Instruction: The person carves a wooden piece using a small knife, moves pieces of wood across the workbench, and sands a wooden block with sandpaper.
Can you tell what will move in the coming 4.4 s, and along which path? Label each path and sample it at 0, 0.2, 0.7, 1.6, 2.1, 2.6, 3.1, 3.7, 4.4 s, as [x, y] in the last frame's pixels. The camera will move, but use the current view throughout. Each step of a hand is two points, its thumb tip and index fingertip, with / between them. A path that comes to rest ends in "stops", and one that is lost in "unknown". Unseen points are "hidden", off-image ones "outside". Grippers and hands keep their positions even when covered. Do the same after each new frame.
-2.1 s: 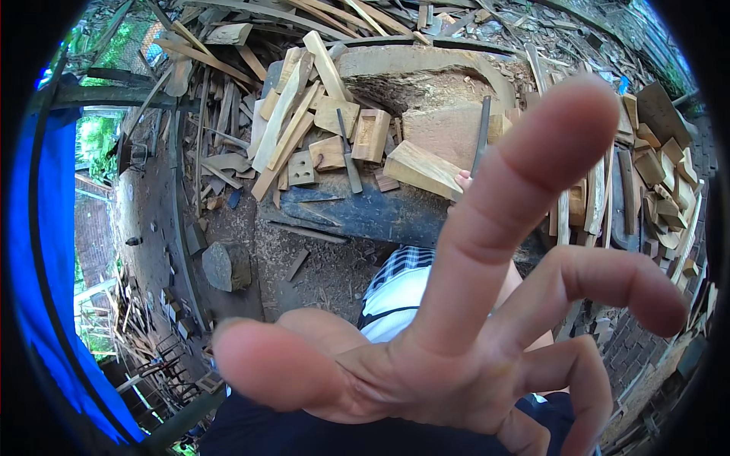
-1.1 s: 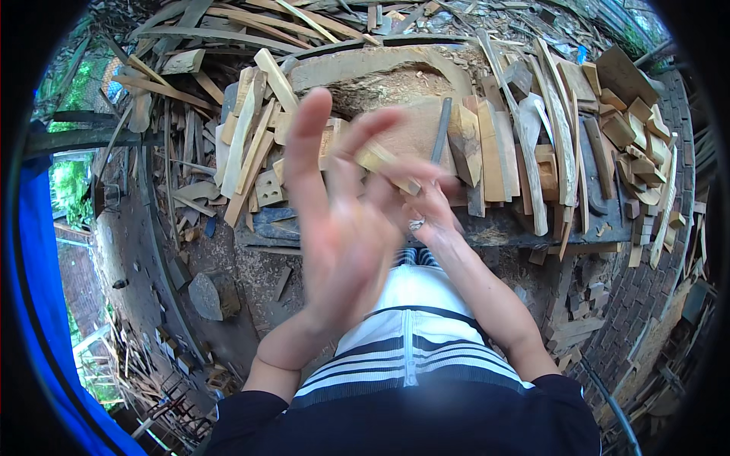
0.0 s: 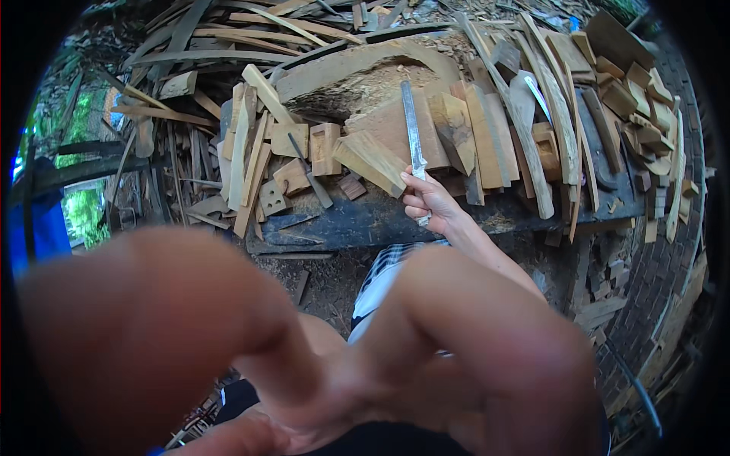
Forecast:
long knife with white wrapped handle: [414, 144] [421, 143] [417, 143] [428, 145] [430, 145] [418, 146] [396, 180] [387, 181] [395, 162]
right hand: [405, 176]/[410, 173] [409, 174]/[412, 172] [408, 174]/[413, 172] [417, 175]/[421, 172] [414, 173]/[420, 171] [400, 172]/[403, 171] [419, 207]/[424, 203] [411, 209]/[415, 203] [414, 188]/[419, 184]

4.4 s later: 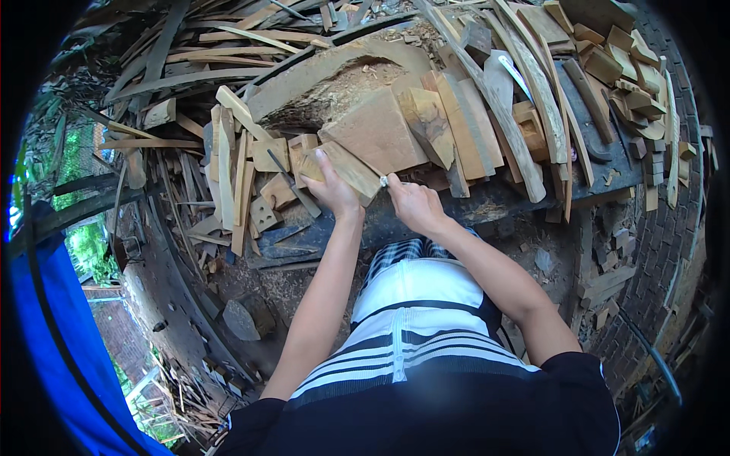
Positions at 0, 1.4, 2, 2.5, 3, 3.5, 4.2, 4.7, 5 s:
long knife with white wrapped handle: [368, 168] [370, 176] [367, 187] [370, 183] [368, 183] [374, 174] [364, 184] [372, 169] [388, 134]
left hand: [317, 151]/[308, 151] [316, 152]/[306, 149] [314, 160]/[306, 156] [314, 158]/[304, 158] [313, 160]/[305, 159] [314, 162]/[302, 160] [312, 161]/[303, 158] [317, 157]/[304, 158] [316, 162]/[328, 154]
right hand: [392, 190]/[396, 185] [395, 200]/[399, 194] [394, 212]/[397, 205] [399, 208]/[401, 203] [395, 206]/[399, 200] [402, 199]/[402, 192] [394, 209]/[396, 201] [402, 194]/[405, 187] [401, 169]/[394, 174]

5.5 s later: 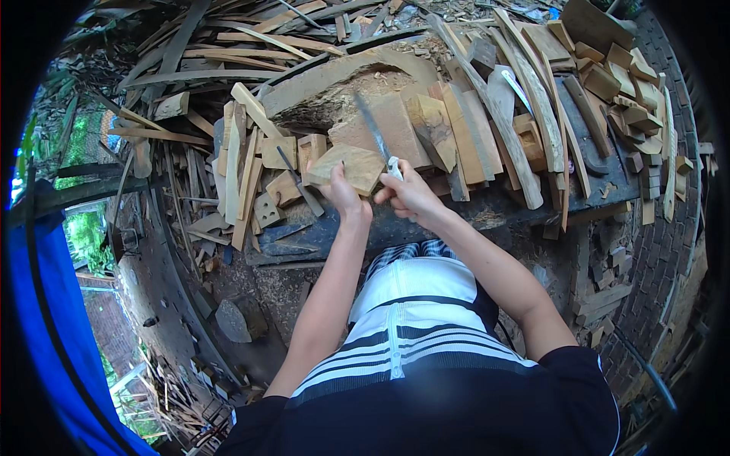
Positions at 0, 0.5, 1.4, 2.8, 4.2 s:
long knife with white wrapped handle: [380, 141] [374, 160] [373, 157] [358, 168] [389, 128]
left hand: [340, 164]/[317, 156] [321, 144]/[322, 140] [319, 143]/[331, 139] [319, 151]/[320, 144] [311, 164]/[329, 151]
right hand: [387, 174]/[392, 170] [404, 183]/[406, 182] [401, 181]/[402, 176] [390, 187]/[391, 181] [401, 161]/[404, 162]

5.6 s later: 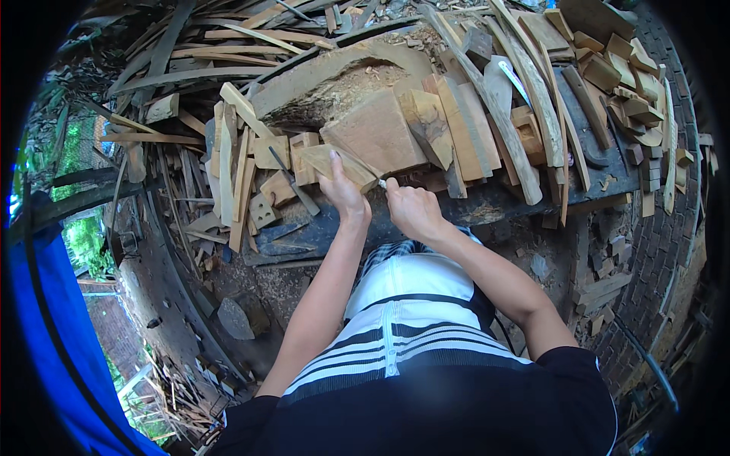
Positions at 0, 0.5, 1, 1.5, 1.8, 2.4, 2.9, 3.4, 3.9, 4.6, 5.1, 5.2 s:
tapered wooden block: [341, 168] [341, 168] [339, 167] [341, 168] [339, 167] [356, 173] [339, 167] [339, 169] [347, 171] stops
long knife with white wrapped handle: [367, 171] [365, 177] [369, 173] [374, 177] [371, 174] [379, 136] [355, 174] [357, 171] [364, 173] [371, 163] [353, 180] [371, 165]
left hand: [331, 154]/[325, 146] [332, 156]/[324, 148] [332, 155]/[325, 147] [334, 157]/[326, 148] [337, 157]/[327, 148] [297, 177]/[334, 153] [317, 163]/[315, 154] [320, 165]/[307, 159] [311, 156]/[309, 155] stops
right hand: [396, 197]/[398, 193] [396, 203]/[397, 197] [397, 196]/[399, 189] [404, 204]/[404, 197] [398, 200]/[401, 194] [382, 168]/[383, 169] [379, 195]/[390, 195] [389, 195]/[393, 190] [393, 197]/[397, 196] [399, 190]/[400, 185] [385, 204]/[388, 198] [400, 190]/[403, 187]

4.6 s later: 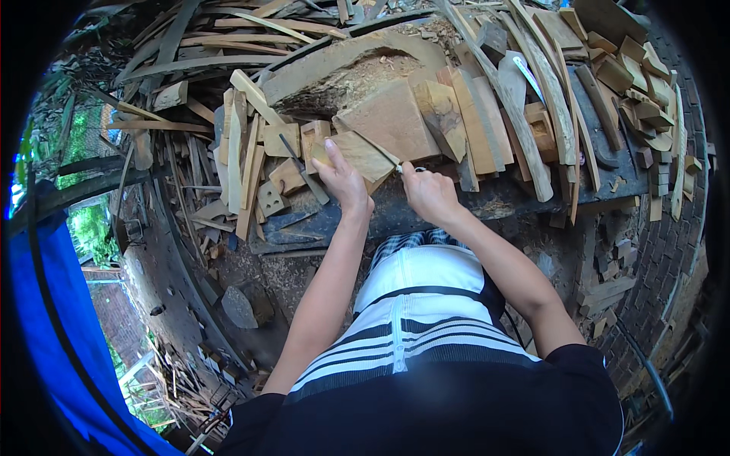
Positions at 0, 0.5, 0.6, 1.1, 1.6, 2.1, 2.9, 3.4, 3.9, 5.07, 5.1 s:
long knife with white wrapped handle: [382, 154] [363, 170] [381, 156] [365, 169] [383, 153] [366, 166] [381, 155] [386, 148] [400, 144] [373, 178] [376, 175]
left hand: [323, 144]/[322, 144] [318, 149]/[316, 150] [320, 145]/[319, 146] [323, 144]/[318, 149] [322, 146]/[315, 149] [323, 147]/[316, 147] [323, 147]/[316, 147] [329, 145]/[321, 141] [333, 159]/[345, 147] [336, 150]/[325, 150] [335, 150]/[325, 151]
right hand: [409, 182]/[411, 177] [396, 195]/[399, 189] [411, 181]/[413, 178] [395, 196]/[398, 187] [411, 178]/[414, 175] [398, 191]/[400, 184] [410, 180]/[411, 175] [412, 172]/[419, 169] [391, 170]/[394, 180] [404, 199]/[408, 193] [403, 200]/[407, 194]

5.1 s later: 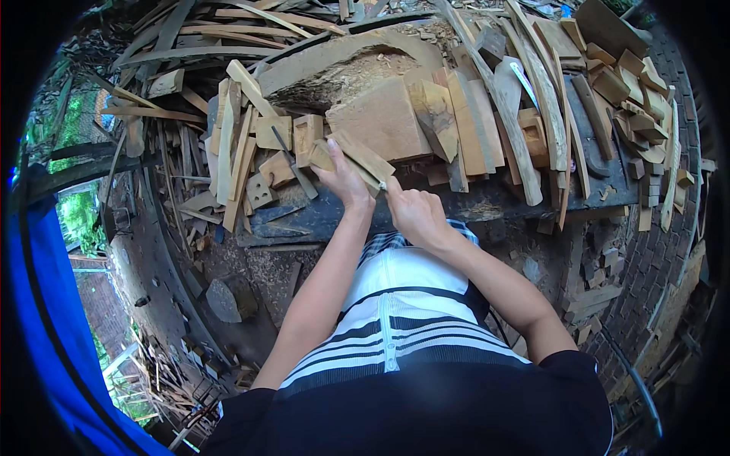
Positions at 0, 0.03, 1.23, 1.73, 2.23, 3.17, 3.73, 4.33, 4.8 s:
tapered wooden block: [355, 162] [355, 161] [358, 162] [355, 163] [354, 161] [356, 162] [359, 150] stops
long knife with white wrapped handle: [367, 172] [370, 169] [377, 164] [372, 173] [378, 157] [364, 175] [372, 163] [384, 153] [374, 160]
right hand: [396, 195]/[401, 189] [396, 196]/[400, 190] [401, 190]/[406, 186] [401, 198]/[404, 192] [405, 185]/[406, 180] [393, 198]/[396, 191] [396, 188]/[403, 186] [404, 179]/[411, 175] [404, 185]/[406, 179]

